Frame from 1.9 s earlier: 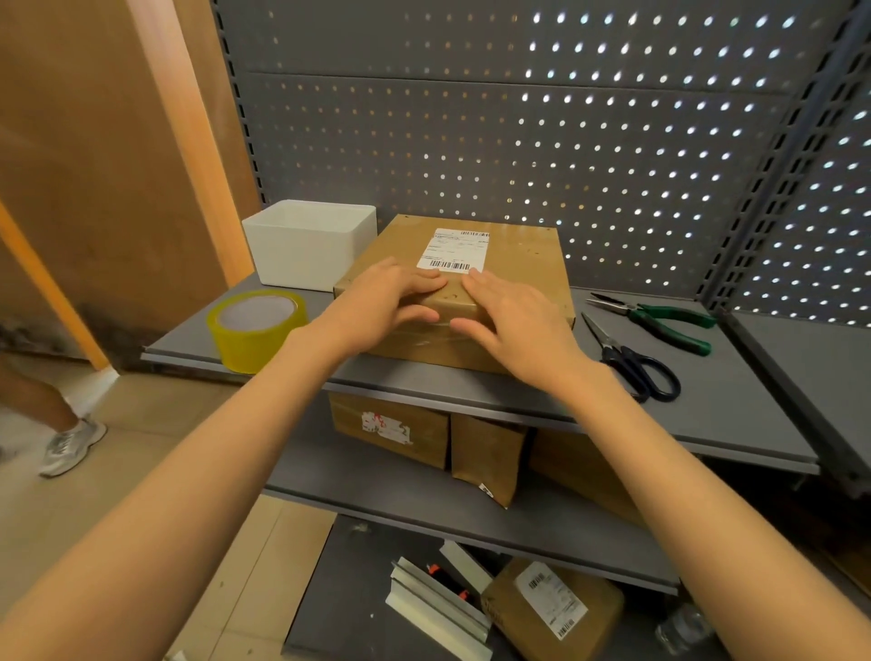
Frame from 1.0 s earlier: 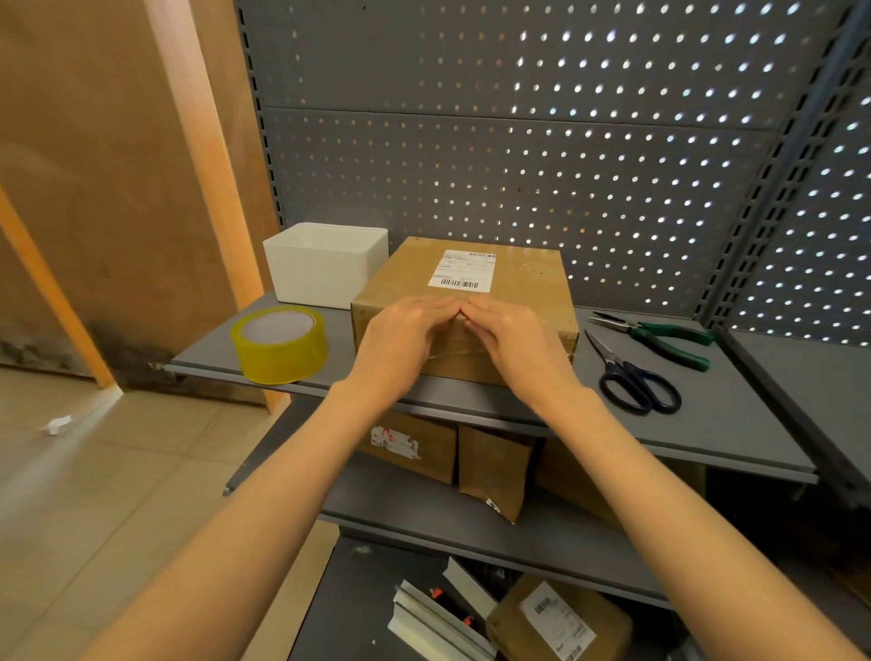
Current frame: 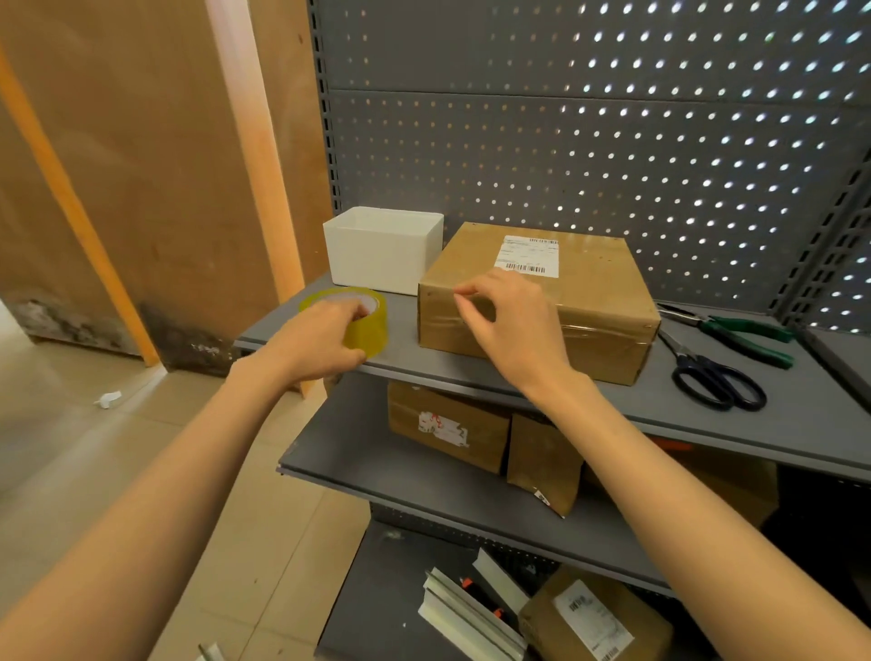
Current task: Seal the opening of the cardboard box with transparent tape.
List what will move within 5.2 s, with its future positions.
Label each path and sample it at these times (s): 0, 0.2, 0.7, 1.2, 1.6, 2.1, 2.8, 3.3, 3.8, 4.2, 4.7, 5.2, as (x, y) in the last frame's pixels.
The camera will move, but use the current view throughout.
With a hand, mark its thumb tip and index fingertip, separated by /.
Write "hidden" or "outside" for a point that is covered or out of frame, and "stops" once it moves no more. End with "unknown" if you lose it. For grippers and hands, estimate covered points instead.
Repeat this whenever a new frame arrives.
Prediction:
yellowish roll of clear tape: (354, 319) (352, 317) (418, 208) (613, 259) (680, 305) (712, 334) (735, 370) (744, 380) (736, 360) (739, 348) (732, 339) (717, 351)
left hand: (362, 353)/(370, 317) (362, 346)/(358, 320) (440, 205)/(417, 193) (626, 244)/(601, 232) (701, 289)/(696, 261) (745, 320)/(711, 285) (757, 345)/(744, 317) (753, 344)/(750, 323) (750, 328)/(744, 308) (743, 316)/(740, 299) (741, 312)/(744, 292) (731, 329)/(728, 304)
right hand: (458, 294)/(453, 288) (451, 306)/(445, 300) (480, 233)/(470, 222) (630, 204)/(603, 183) (665, 241)/(640, 226) (692, 267)/(666, 238) (697, 295)/(701, 300) (738, 313)/(741, 293) (745, 293)/(719, 280) (731, 287)/(720, 285) (710, 269)/(717, 256) (695, 292)/(686, 289)

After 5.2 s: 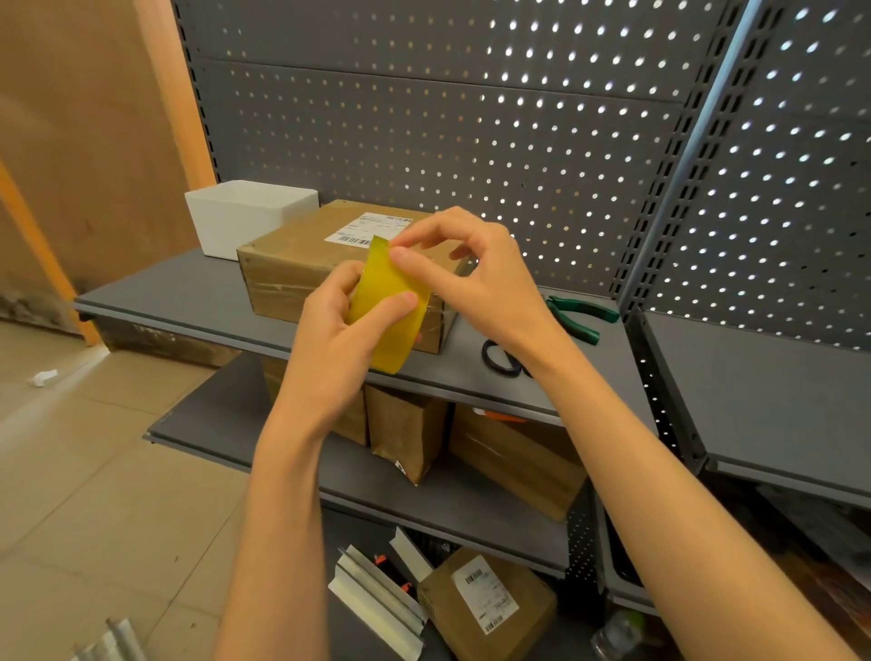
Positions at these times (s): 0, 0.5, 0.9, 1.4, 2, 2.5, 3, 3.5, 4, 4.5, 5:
yellowish roll of clear tape: (388, 303) (398, 299) (372, 297) (366, 304) (354, 319) (376, 346) (397, 348) (394, 346) (392, 347) (393, 348) (389, 370)
left hand: (411, 284)/(411, 261) (423, 261)/(425, 251) (398, 227)/(403, 248) (386, 212)/(388, 264) (367, 238)/(366, 273) (393, 261)/(367, 312) (417, 272)/(400, 311) (412, 277)/(404, 304) (403, 275)/(395, 306) (405, 282)/(409, 313) (403, 295)/(392, 345)
right hand: (397, 252)/(392, 249) (405, 242)/(409, 234) (387, 207)/(390, 206) (383, 183)/(388, 178) (376, 183)/(379, 184) (401, 206)/(406, 201) (430, 242)/(433, 240) (423, 249)/(426, 247) (440, 242)/(428, 237) (434, 264)/(408, 249) (430, 263)/(406, 253)

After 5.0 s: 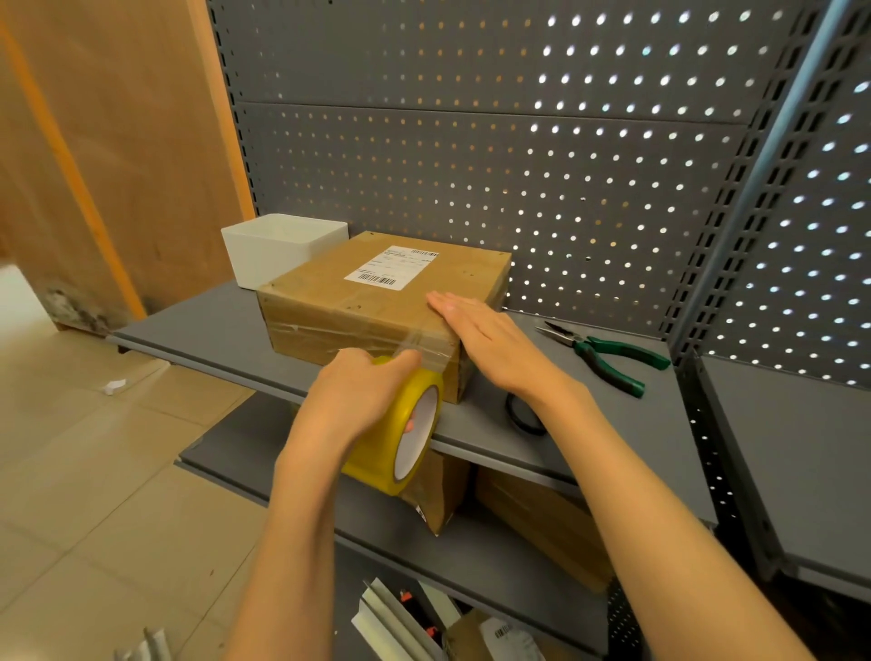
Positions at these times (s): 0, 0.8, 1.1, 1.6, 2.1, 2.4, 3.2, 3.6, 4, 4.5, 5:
yellowish roll of clear tape: (397, 427) (398, 436) (396, 438) (394, 450) (391, 453) (394, 452) (392, 444) stops
dark-handled scissors: (523, 414) (523, 414) (523, 414) (523, 414) (523, 414) (523, 414) (523, 414) (525, 393) (554, 357) (534, 402) (540, 426)
left hand: (415, 345)/(403, 396) (410, 354)/(414, 415) (409, 356)/(415, 410) (405, 365)/(387, 411) (404, 361)/(387, 350) (407, 358)/(396, 353) (390, 363)/(398, 370) (396, 357)/(405, 365) (398, 356)/(406, 363) (399, 347)/(410, 350) (400, 350)/(410, 352)
right hand: (448, 307)/(425, 293) (433, 314)/(424, 292) (424, 322)/(426, 292) (426, 319)/(426, 291) (436, 304)/(428, 288) (438, 304)/(429, 288) (501, 294)/(494, 319) (530, 394)/(566, 411) (561, 362)/(576, 380) (529, 432)/(566, 404) (538, 451)/(561, 426)

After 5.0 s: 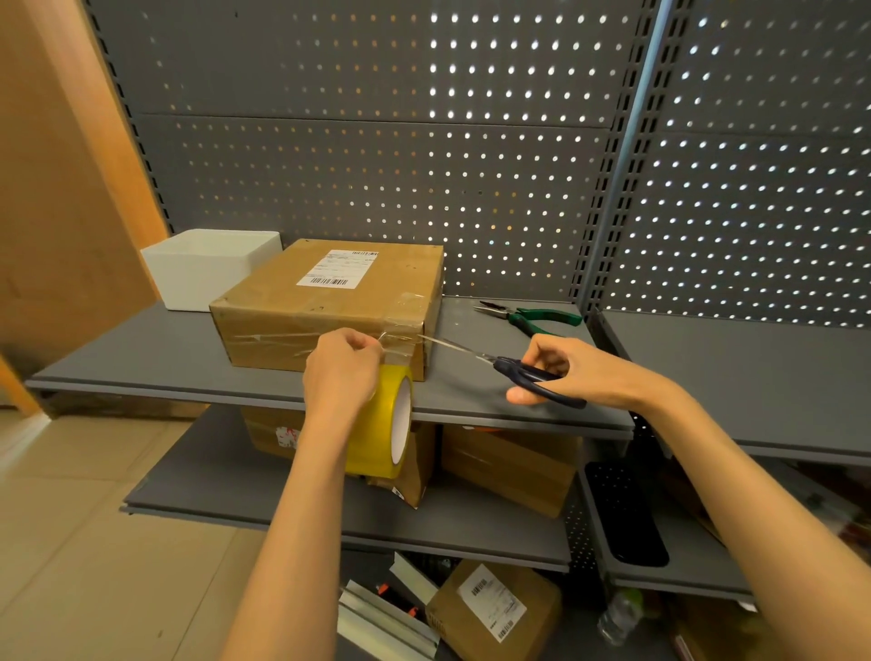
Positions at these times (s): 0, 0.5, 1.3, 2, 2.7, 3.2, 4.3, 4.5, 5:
yellowish roll of clear tape: (381, 421) (383, 422) (379, 425) (376, 434) (371, 442) (352, 419) (326, 391) (291, 373) (175, 345)
dark-handled scissors: (514, 369) (477, 370) (458, 369) (459, 375) (451, 404) (466, 320) (494, 378) (503, 380) (503, 380)
left hand: (373, 339)/(382, 341) (375, 342)/(388, 347) (371, 341)/(359, 364) (373, 361)/(345, 389) (370, 369)/(361, 386) (355, 372)/(352, 381) (330, 372)/(333, 368) (298, 368)/(295, 358) (161, 355)/(159, 336)
right hand: (508, 395)/(518, 378) (471, 394)/(485, 378) (454, 386)/(470, 385) (457, 393)/(473, 389) (445, 430)/(468, 405) (451, 339)/(468, 328) (490, 356)/(510, 357) (470, 319)/(473, 314) (333, 288)/(335, 279)

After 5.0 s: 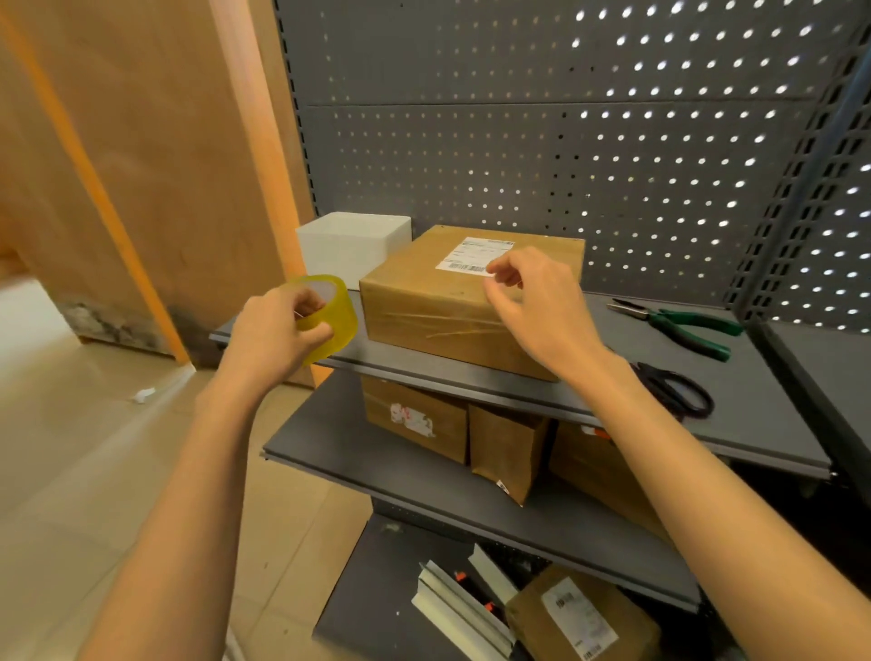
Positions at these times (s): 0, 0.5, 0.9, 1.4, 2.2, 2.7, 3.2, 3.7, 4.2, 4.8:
yellowish roll of clear tape: (320, 316) (316, 312) (301, 309) stops
left hand: (325, 322)/(323, 305) (312, 320)/(313, 307) (339, 268)/(343, 242) (547, 290)/(567, 277) (553, 308)/(568, 277) (542, 326)/(565, 277) (541, 332)/(561, 277) (540, 322)/(549, 285) (542, 326)/(549, 276) (536, 316)/(537, 262)
right hand: (486, 271)/(486, 263) (441, 267)/(444, 259) (472, 246)/(467, 249) (578, 275)/(558, 272) (553, 311)/(557, 281) (551, 344)/(562, 280) (543, 332)/(557, 280) (541, 313)/(546, 288) (544, 315)/(572, 275) (562, 290)/(594, 271)

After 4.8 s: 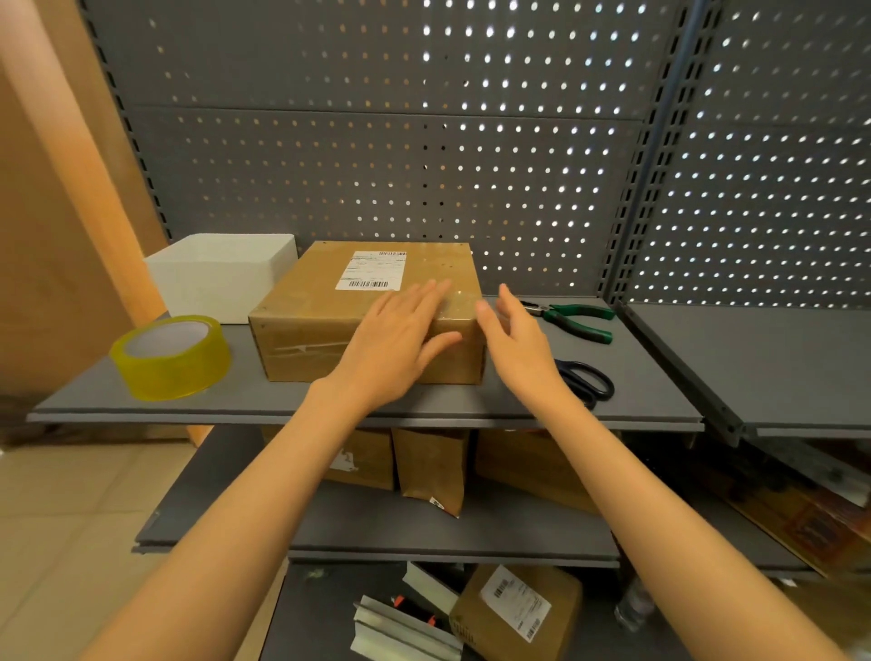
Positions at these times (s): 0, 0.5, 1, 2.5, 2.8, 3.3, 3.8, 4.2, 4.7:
square cardboard box with shipping label: (370, 304) (374, 305) (384, 228) (381, 129) (395, 209) (392, 305) (393, 307) (393, 307) (385, 307)
left hand: (456, 330)/(447, 275) (279, 298)/(271, 310) (260, 279)/(265, 262) (283, 259)/(303, 250) (273, 261)/(289, 254) (288, 300)/(305, 303) (297, 291)/(306, 304) (294, 291)/(283, 305) (200, 300)/(185, 288)
right hand: (476, 300)/(499, 278) (456, 290)/(478, 312) (473, 281)/(489, 280) (553, 210)/(524, 206) (533, 250)/(514, 242) (502, 306)/(477, 314) (496, 303)/(472, 312) (495, 304)/(472, 312) (414, 273)/(419, 258)

